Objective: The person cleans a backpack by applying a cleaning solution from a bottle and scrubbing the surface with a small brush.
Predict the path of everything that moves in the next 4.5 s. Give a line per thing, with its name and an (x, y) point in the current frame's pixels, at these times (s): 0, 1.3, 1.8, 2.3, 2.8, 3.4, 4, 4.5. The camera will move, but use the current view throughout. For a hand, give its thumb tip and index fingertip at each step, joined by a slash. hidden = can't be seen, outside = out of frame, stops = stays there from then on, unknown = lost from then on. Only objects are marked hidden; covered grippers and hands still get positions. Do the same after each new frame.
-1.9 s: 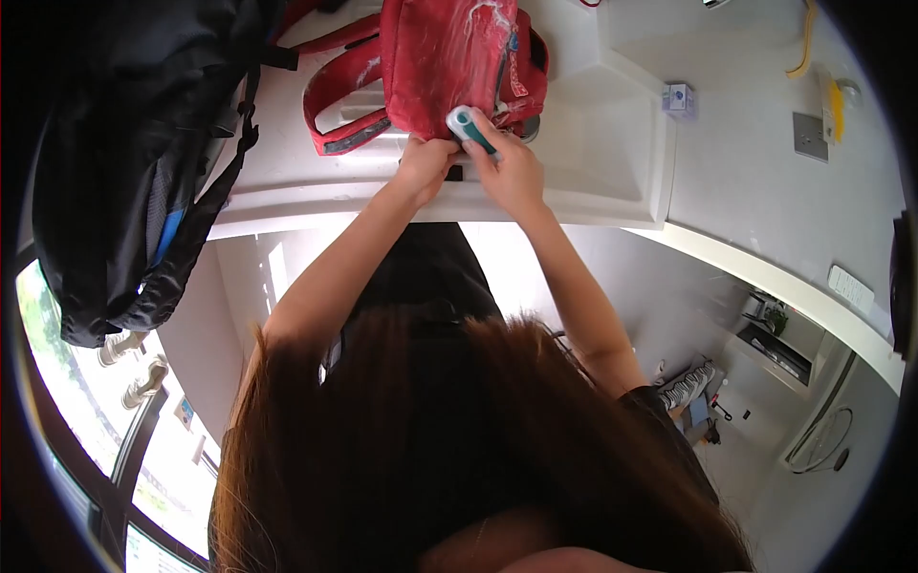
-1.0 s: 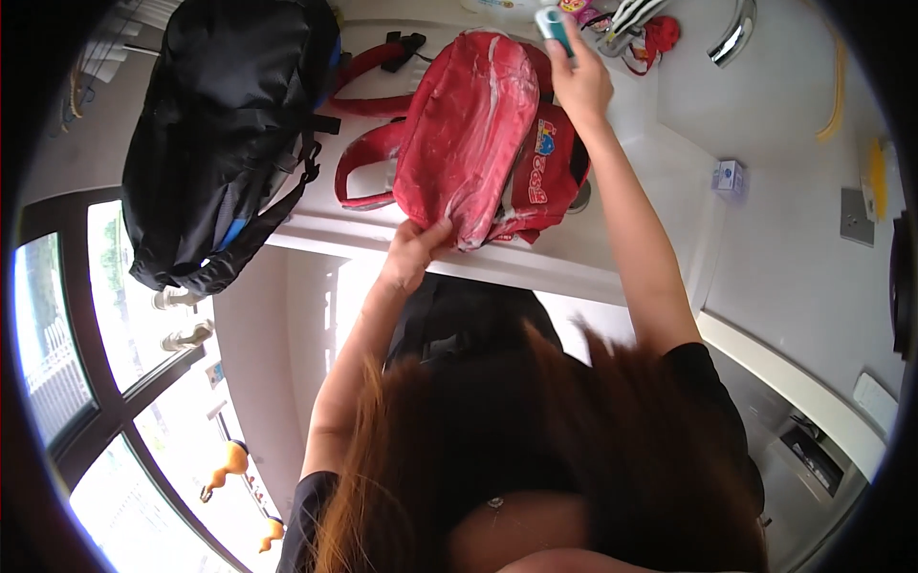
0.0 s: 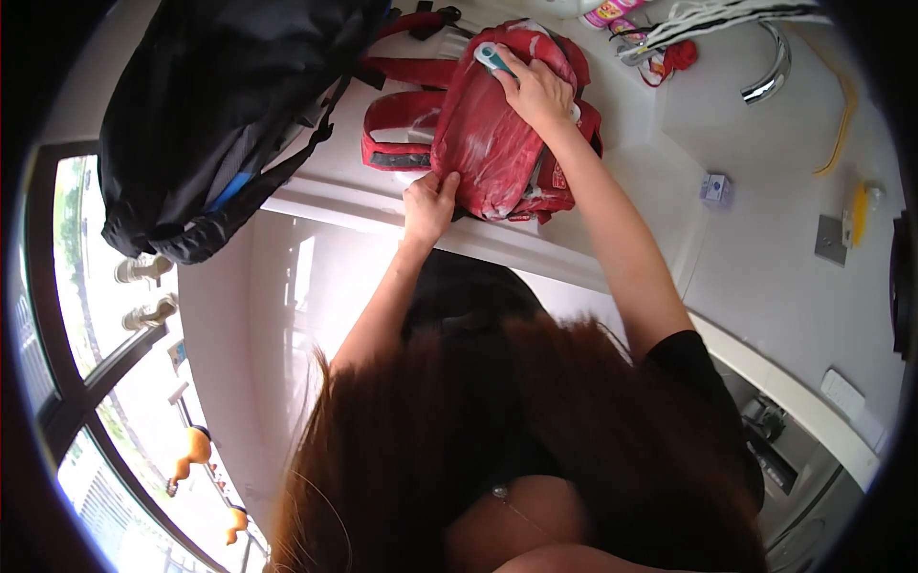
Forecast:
red backpack: (502, 129) (507, 127) (516, 111) (510, 124) (522, 110) (510, 124) (520, 105) (513, 118)
white and teal scrub brush: (496, 60) (470, 75) (459, 122) (521, 8) (458, 129) (503, 42) (511, 152) (528, 75)
left hand: (456, 172)/(441, 191) (468, 156)/(457, 152) (456, 167)/(447, 167) (462, 165)/(452, 164) (464, 165)/(456, 158) (458, 167)/(446, 160) (481, 204)/(514, 184) (482, 208)/(524, 189)
right hand: (498, 74)/(495, 48) (492, 77)/(492, 53) (470, 134)/(459, 103) (519, 19)/outside (472, 139)/(462, 109) (502, 58)/(509, 34) (514, 169)/(515, 137) (527, 89)/(530, 62)

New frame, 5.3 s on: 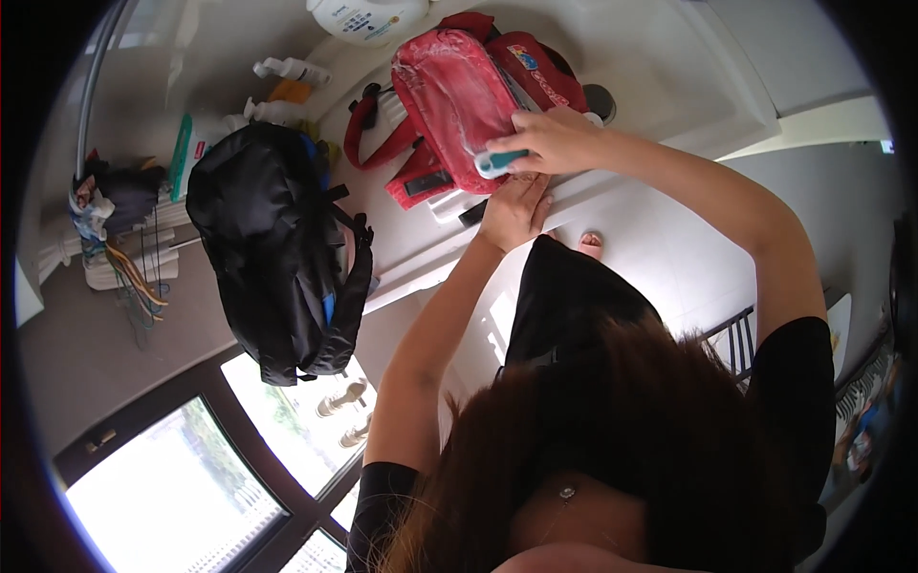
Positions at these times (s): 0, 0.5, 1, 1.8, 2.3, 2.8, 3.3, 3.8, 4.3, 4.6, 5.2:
white and teal scrub brush: (502, 160) (458, 107) (433, 65) (429, 86) (497, 119) (521, 131) (443, 27) (539, 130) (478, 54) (471, 49) (549, 142)
left hand: (548, 199)/(549, 169) (554, 208)/(554, 172) (552, 197)/(556, 163) (552, 205)/(568, 167) (550, 184)/(568, 156) (555, 188)/(571, 170) (559, 187)/(571, 168) (548, 176)/(554, 145) (548, 177)/(557, 144) (548, 174)/(553, 141) (554, 182)/(560, 159)
right hand: (514, 168)/(488, 147) (468, 118)/(448, 97) (434, 79)/(427, 67) (436, 90)/(421, 75) (506, 129)/(489, 106) (529, 133)/(505, 115) (445, 35)/(435, 18) (547, 140)/(528, 113) (489, 61)/(470, 46) (472, 56)/(459, 36) (558, 152)/(537, 124)

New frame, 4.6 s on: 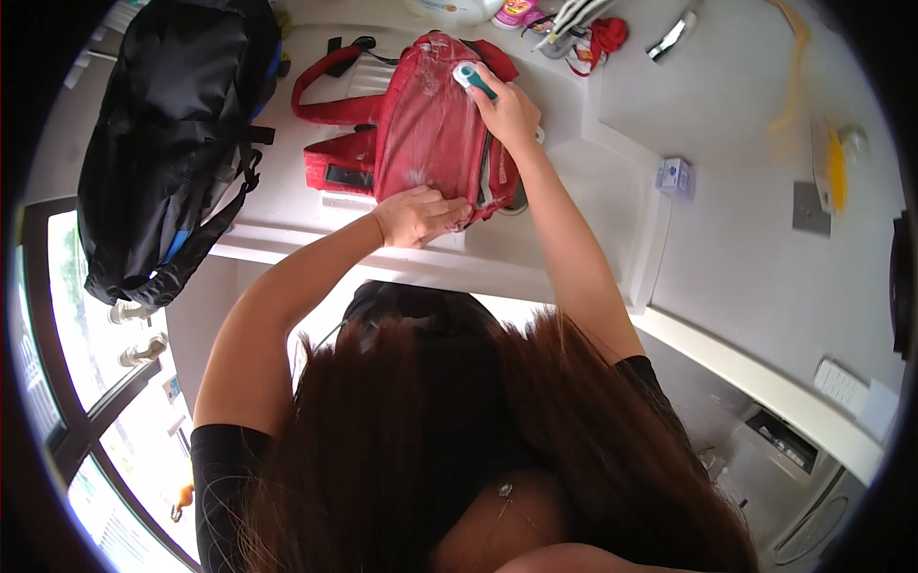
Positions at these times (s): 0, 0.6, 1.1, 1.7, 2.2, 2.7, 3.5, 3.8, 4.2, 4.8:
red backpack: (438, 132) (443, 131) (444, 134) (437, 131) (439, 119) (452, 126) (428, 146) (431, 153) (429, 155) (429, 164)
white and teal scrub brush: (476, 83) (466, 209) (470, 85) (469, 161) (425, 150) (434, 126) (432, 128) (438, 139) (421, 135) (321, 122)
left hand: (442, 228)/(468, 208) (443, 240)/(463, 227) (450, 228)/(464, 219) (395, 173)/(390, 170) (352, 134)/(383, 123) (391, 150)/(403, 148) (318, 102)/(323, 101) (346, 103)/(341, 100) (399, 205)/(407, 174) (410, 213)/(419, 184)
right hand: (471, 90)/(480, 65) (466, 221)/(469, 188) (469, 94)/(467, 71) (447, 188)/(484, 148) (423, 177)/(440, 133) (428, 137)/(434, 115) (441, 133)/(445, 121) (457, 162)/(453, 139) (430, 163)/(421, 129) (337, 134)/(319, 116)

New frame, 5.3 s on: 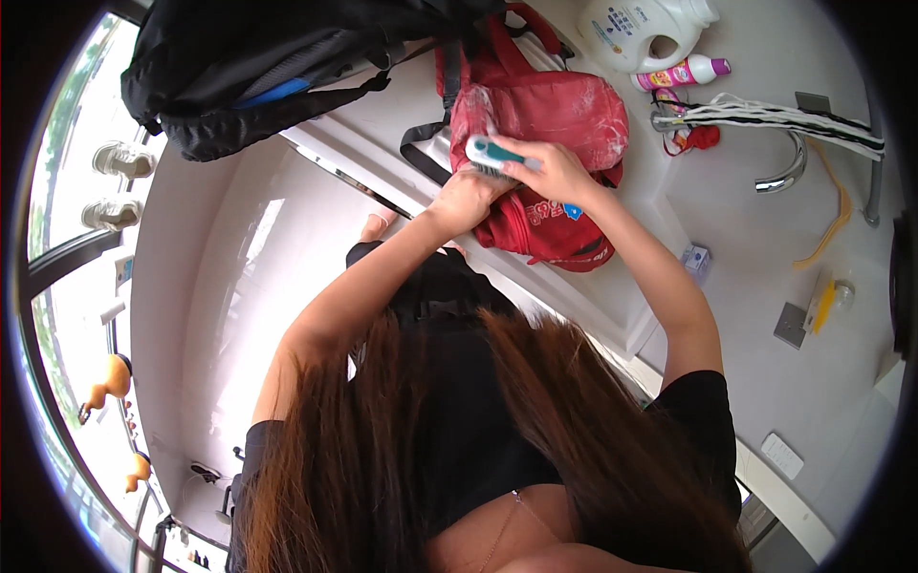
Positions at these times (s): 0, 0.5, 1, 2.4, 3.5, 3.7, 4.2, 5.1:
white and teal scrub brush: (495, 155) (467, 90) (446, 110) (493, 126) (480, 133) (483, 125) (577, 81) (591, 105)
left hand: (485, 197)/(514, 181) (495, 205)/(515, 169) (481, 203)/(509, 179) (484, 199)/(495, 193) (480, 200)/(500, 205) (483, 203)/(494, 202) (498, 211)/(529, 197) (481, 204)/(498, 196)
right hand: (500, 162)/(488, 132) (468, 102)/(466, 78) (456, 119)/(447, 89) (496, 141)/(506, 107) (481, 148)/(485, 122) (485, 140)/(493, 117) (569, 92)/(584, 76) (588, 119)/(603, 103)

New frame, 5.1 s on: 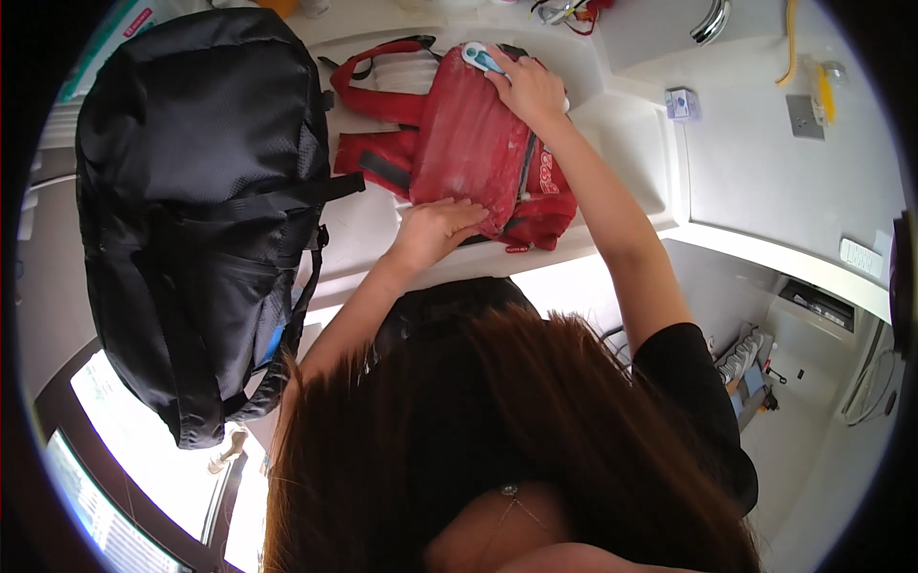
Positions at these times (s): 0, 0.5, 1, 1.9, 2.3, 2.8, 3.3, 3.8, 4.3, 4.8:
white and teal scrub brush: (485, 60) (477, 174) (486, 184) (511, 198) (528, 128) (517, 107) (478, 109) (483, 111) (516, 46) (502, 50)
left hand: (474, 230)/(482, 213) (487, 239)/(504, 228) (488, 239)/(491, 234) (503, 244)/(516, 234) (503, 255)/(504, 251) (506, 170)/(509, 170) (460, 130)/(465, 142) (455, 116)/(445, 123) (476, 59)/(466, 80) (434, 70)/(446, 50)
right hand: (493, 75)/(492, 49) (489, 193)/(479, 157) (502, 197)/(494, 167) (518, 213)/(514, 179) (533, 145)/(531, 118) (504, 134)/(529, 95) (468, 164)/(496, 108) (493, 148)/(489, 111) (505, 83)/(522, 68) (508, 84)/(511, 62)

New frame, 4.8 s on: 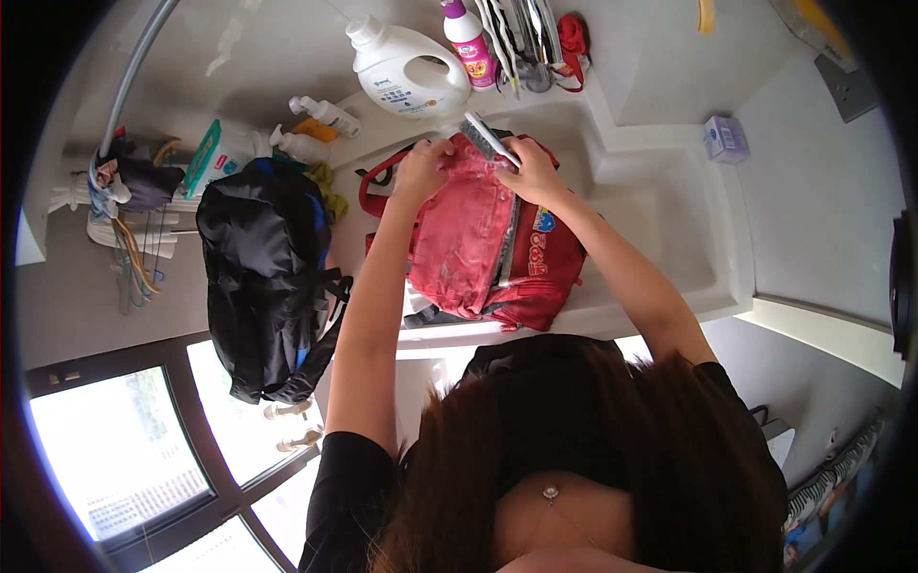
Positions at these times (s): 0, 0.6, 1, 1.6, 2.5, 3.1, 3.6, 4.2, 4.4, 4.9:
white and teal scrub brush: (485, 139) (479, 148) (493, 148) (472, 164) (474, 160) (480, 151) (483, 150) (509, 197) (490, 194) (490, 183)
left hand: (440, 169)/(449, 148) (453, 165)/(473, 172) (442, 170)/(458, 160) (452, 178)/(472, 174) (487, 182)/(484, 179) (492, 176)/(494, 172) (497, 178)/(491, 185) (503, 208)/(494, 187) (507, 213)/(497, 191) (507, 209)/(491, 181)
right hand: (498, 170)/(499, 147) (497, 179)/(497, 161) (511, 167)/(510, 141) (488, 172)/(478, 153) (490, 173)/(491, 151) (491, 166)/(490, 153) (492, 164)/(490, 150) (531, 212)/(513, 183) (511, 208)/(494, 183) (508, 197)/(493, 171)

